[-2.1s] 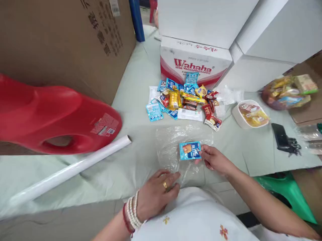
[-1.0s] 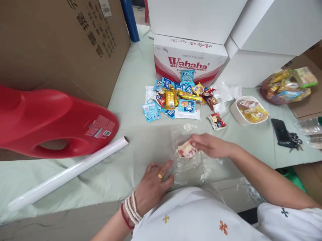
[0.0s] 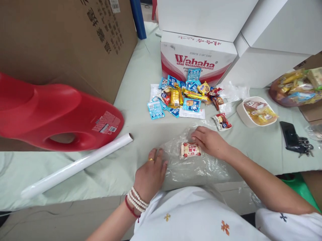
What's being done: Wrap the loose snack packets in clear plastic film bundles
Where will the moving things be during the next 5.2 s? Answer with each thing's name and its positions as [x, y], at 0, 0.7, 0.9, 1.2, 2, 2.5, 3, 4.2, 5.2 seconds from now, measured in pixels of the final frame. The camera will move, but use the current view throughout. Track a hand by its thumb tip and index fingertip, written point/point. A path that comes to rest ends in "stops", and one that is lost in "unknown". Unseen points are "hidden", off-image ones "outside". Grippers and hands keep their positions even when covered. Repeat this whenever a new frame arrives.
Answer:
clear plastic film sheet: [192, 157] [191, 154] [191, 154] [188, 143] [191, 139] [188, 140] [189, 144] [192, 146] [186, 145]
left hand: [164, 160]/[161, 149] [166, 150]/[168, 142] [164, 147]/[166, 140] [161, 146]/[165, 139] [189, 154]/[195, 149] [188, 155]/[194, 147] [182, 151]/[185, 153] [186, 150]/[189, 154] [185, 146]/[181, 144]
right hand: [194, 138]/[193, 141] [198, 183]/[196, 166] [201, 173]/[198, 177] [198, 145]/[196, 147] [198, 128]/[197, 130] [189, 132]/[186, 134] [196, 154]/[183, 151] [190, 158]/[188, 162] [188, 166]/[189, 147]

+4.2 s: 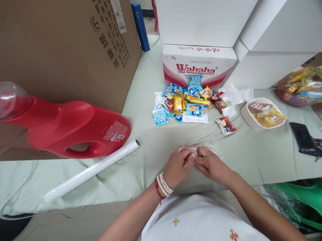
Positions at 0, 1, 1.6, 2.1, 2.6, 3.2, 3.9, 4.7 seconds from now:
cream and red snack packet: [193, 154] [189, 152] [232, 126] [258, 109] [254, 108] stops
clear plastic film sheet: [195, 151] [189, 151] [232, 125] [259, 109] [254, 108] stops
clear plastic film sheet: [230, 112] [230, 112] [230, 112] [230, 112] [230, 112] [227, 113] [200, 142] [200, 146]
left hand: [190, 155]/[193, 160] [189, 151]/[185, 149] unknown
right hand: [194, 164]/[193, 168] [193, 172]/[192, 153] unknown

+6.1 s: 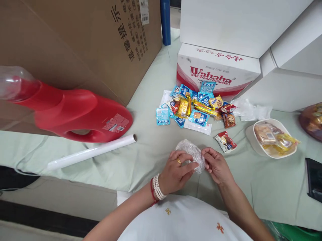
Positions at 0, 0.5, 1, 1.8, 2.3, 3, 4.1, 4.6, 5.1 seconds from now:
clear plastic film sheet: [191, 155] [185, 148] [187, 149] [189, 155] [182, 157] [191, 153] [191, 140] [192, 151] [195, 154]
left hand: [192, 169]/[198, 166] [189, 160]/[190, 161] [185, 155]/[186, 157] [176, 150]/[173, 153] [177, 144]/[174, 151] [190, 159]/[183, 143] [181, 130]/[175, 137] [190, 151]/[182, 157] [188, 151]/[181, 158]
right hand: [201, 151]/[202, 155] [204, 151]/[199, 154] [196, 158]/[196, 159] [203, 160]/[205, 152] [193, 156]/[190, 157] [209, 144]/[209, 147] [209, 147]/[207, 151] [211, 146]/[209, 150] [204, 153]/[204, 157]

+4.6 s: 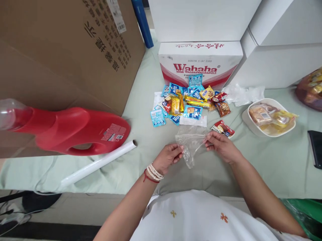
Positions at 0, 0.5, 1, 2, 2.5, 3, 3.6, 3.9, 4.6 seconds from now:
clear plastic film sheet: [191, 145] [195, 148] [194, 145] [198, 145] [197, 143] [197, 148] [197, 149] [196, 147] [189, 151]
left hand: [187, 146]/[182, 153] [186, 146]/[181, 154] [189, 168]/[196, 169] [205, 169]/[204, 163] [202, 162]/[202, 163] [193, 156]/[190, 158] [178, 148]/[173, 150] [184, 158]/[180, 153] [170, 141]/[171, 148]
right hand: [206, 137]/[206, 141] [201, 145]/[203, 149] [203, 151]/[206, 154] [211, 149]/[213, 153] [214, 154]/[210, 157] [212, 162]/[214, 165] [216, 161]/[215, 155] [206, 152]/[202, 152] [203, 150]/[201, 151]

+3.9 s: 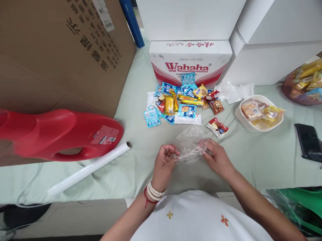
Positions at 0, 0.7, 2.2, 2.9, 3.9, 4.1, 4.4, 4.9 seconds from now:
clear plastic film sheet: [191, 145] [184, 150] [188, 164] [189, 154] [185, 156] [186, 155] [185, 156] [184, 155]
long white snack packet: [188, 120] [188, 120] [188, 120] [188, 120] [192, 125] [173, 122] [144, 119] [152, 102]
left hand: [180, 157]/[175, 152] [165, 141]/[166, 148] [175, 143]/[179, 152] [177, 152]/[176, 137] [172, 160]/[172, 145] stops
right hand: [201, 149]/[197, 149] [198, 148]/[197, 149] [194, 147]/[194, 144] [204, 134]/[205, 138] [196, 130]/[199, 125] unknown

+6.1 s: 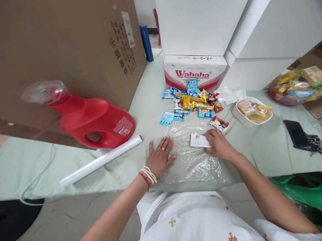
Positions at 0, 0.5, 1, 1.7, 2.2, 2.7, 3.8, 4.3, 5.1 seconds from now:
clear plastic film sheet: [193, 155] [194, 158] [194, 158] [188, 150] [189, 138] [188, 140] [193, 147] [196, 147] [182, 142]
long white snack packet: [201, 141] [184, 145] [185, 147] [190, 147] [190, 147] [191, 146] [190, 146] [193, 147] [182, 142]
long white snack packet: [200, 142] [184, 143] [184, 146] [189, 146] [189, 146] [190, 146] [190, 147] [193, 148] [182, 143]
left hand: [174, 155]/[175, 141] [175, 155]/[173, 139] [175, 155]/[173, 139] [165, 179]/[170, 175] [157, 134]/[156, 132] [182, 153]/[190, 145] [183, 143]/[186, 148] [188, 145]/[182, 139] [188, 157]/[188, 149]
right hand: [207, 148]/[202, 137] [189, 153]/[185, 139] [190, 152]/[185, 141] [212, 170]/[207, 171] [204, 131]/[203, 132] [188, 132]/[185, 131] [191, 156]/[185, 157] [205, 145]/[210, 142] [185, 140]/[182, 140]

